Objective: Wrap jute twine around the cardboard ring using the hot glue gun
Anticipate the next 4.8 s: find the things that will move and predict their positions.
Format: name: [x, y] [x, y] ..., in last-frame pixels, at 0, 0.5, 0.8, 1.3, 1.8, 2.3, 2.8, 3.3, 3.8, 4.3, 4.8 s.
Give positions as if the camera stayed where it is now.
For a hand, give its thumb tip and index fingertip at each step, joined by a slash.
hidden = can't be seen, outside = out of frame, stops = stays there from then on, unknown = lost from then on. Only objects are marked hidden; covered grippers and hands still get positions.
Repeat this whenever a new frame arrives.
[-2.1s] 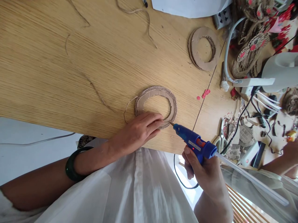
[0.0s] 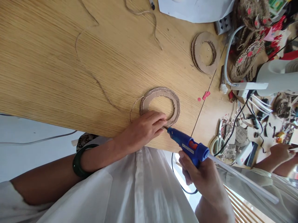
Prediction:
blue hot glue gun: [190, 147] [203, 145] [200, 144] [197, 143] [197, 142] [197, 142] [193, 144] [202, 142] [207, 138] [200, 141] [199, 140]
twine-wrapped cardboard ring: [160, 108] [160, 108] [160, 107] [160, 108] [161, 108] [161, 108] [160, 108] [159, 108] [165, 105] [167, 106] [167, 107]
long jute twine strand: [105, 97] [107, 97] [107, 97] [107, 97] [107, 95] [107, 97] [106, 98] [106, 100] [115, 100] [117, 100] [115, 97]
left hand: [165, 128]/[171, 124] [162, 128]/[171, 125] [163, 128]/[171, 123] [162, 127]/[167, 126] [157, 126]/[161, 129] [158, 129]/[162, 129] [157, 129]/[161, 129] [162, 128]/[165, 128] [174, 126]/[176, 122] [158, 129]/[164, 126] [149, 125]/[156, 126]
right hand: [181, 151]/[186, 168] [190, 148]/[191, 160] [189, 148]/[190, 161] [186, 146]/[188, 157] [187, 145]/[189, 157] [187, 146]/[190, 158] [183, 148]/[186, 160] [191, 144]/[191, 152] [196, 139]/[195, 148] [190, 144]/[191, 156] [190, 143]/[191, 151]

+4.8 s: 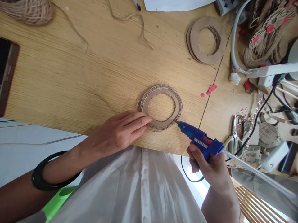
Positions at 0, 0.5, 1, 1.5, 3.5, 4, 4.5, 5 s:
blue hot glue gun: [201, 141] [202, 140] [200, 139] [216, 145] [201, 143] stops
long jute twine strand: [106, 103] [126, 111] [73, 58] [112, 83] stops
left hand: [143, 127]/[150, 128] [123, 105]/[133, 103] [120, 96]/[143, 83] [167, 124]/[168, 122] [165, 126]/[165, 123] [165, 126]/[166, 125] [166, 127]/[167, 125] [166, 126]/[168, 123]
right hand: [189, 144]/[193, 153] [190, 144]/[195, 156] [190, 143]/[193, 152] [197, 147]/[198, 157] [187, 147]/[194, 161] [187, 146]/[194, 159] [188, 145]/[195, 160] [188, 147]/[192, 160]

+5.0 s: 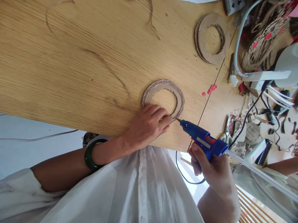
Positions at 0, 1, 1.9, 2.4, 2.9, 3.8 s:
blue hot glue gun: [205, 139] [200, 139] [200, 139] [198, 141] [200, 137] [198, 141]
left hand: [169, 123]/[171, 120] [163, 124]/[166, 119] [163, 122]/[165, 120] [163, 122]/[165, 120] [163, 123]/[165, 119] [164, 123]/[166, 123]
right hand: [191, 144]/[193, 156] [189, 143]/[193, 156] [185, 144]/[192, 159] [186, 145]/[192, 159] [186, 142]/[189, 150] [186, 144]/[190, 158]

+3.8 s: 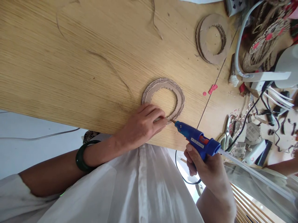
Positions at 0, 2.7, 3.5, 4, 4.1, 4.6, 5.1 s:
blue hot glue gun: [199, 141] hidden [204, 135] [202, 136] [211, 136] [205, 138] [204, 137]
long jute twine strand: [113, 68] [115, 71] [114, 71] [114, 71] [114, 76] [116, 81] [114, 79]

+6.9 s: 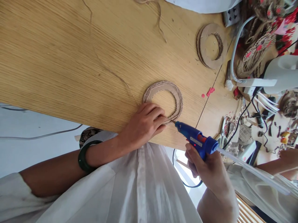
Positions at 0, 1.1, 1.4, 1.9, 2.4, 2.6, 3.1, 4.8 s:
blue hot glue gun: [198, 139] [203, 137] [205, 137] [202, 137] [227, 106] [225, 94] [219, 90] [217, 90]
twine-wrapped cardboard ring: [162, 102] [163, 102] [162, 102] [162, 103] [168, 89] [171, 90] stops
long jute twine strand: [114, 74] [114, 75] [114, 75] [114, 74] [119, 75] [103, 54] [105, 34] hidden
left hand: [165, 123]/[167, 121] [165, 124]/[168, 120] [165, 125]/[168, 120] [164, 124]/[168, 120] [182, 110]/[185, 102] [153, 87]/[159, 83] [103, 12]/[92, 22] unknown
right hand: [186, 143]/[190, 156] [191, 141]/[189, 145] [192, 141]/[193, 151] [191, 141]/[191, 151] [220, 112]/[209, 122] [221, 99]/[209, 110] [215, 94]/[205, 103] [208, 97]/[201, 105]

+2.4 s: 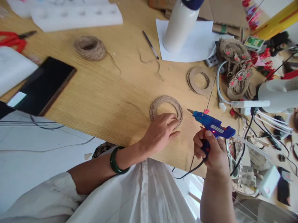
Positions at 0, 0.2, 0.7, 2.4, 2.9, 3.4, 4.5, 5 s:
blue hot glue gun: [212, 125] [208, 116] [206, 112] [203, 113] [218, 121] [203, 142] [197, 144] [198, 143]
long jute twine strand: [130, 103] [122, 94] [124, 82] hidden [125, 105] [113, 100] stops
left hand: [178, 129]/[179, 122] [152, 112]/[157, 109] [124, 72]/[118, 77] unknown
right hand: [206, 130]/[201, 139] [206, 120]/[200, 129] [203, 115]/[197, 123] [197, 118]/[193, 124] [210, 125]/[205, 132] [195, 145]/[196, 155] [188, 146]/[191, 156] unknown

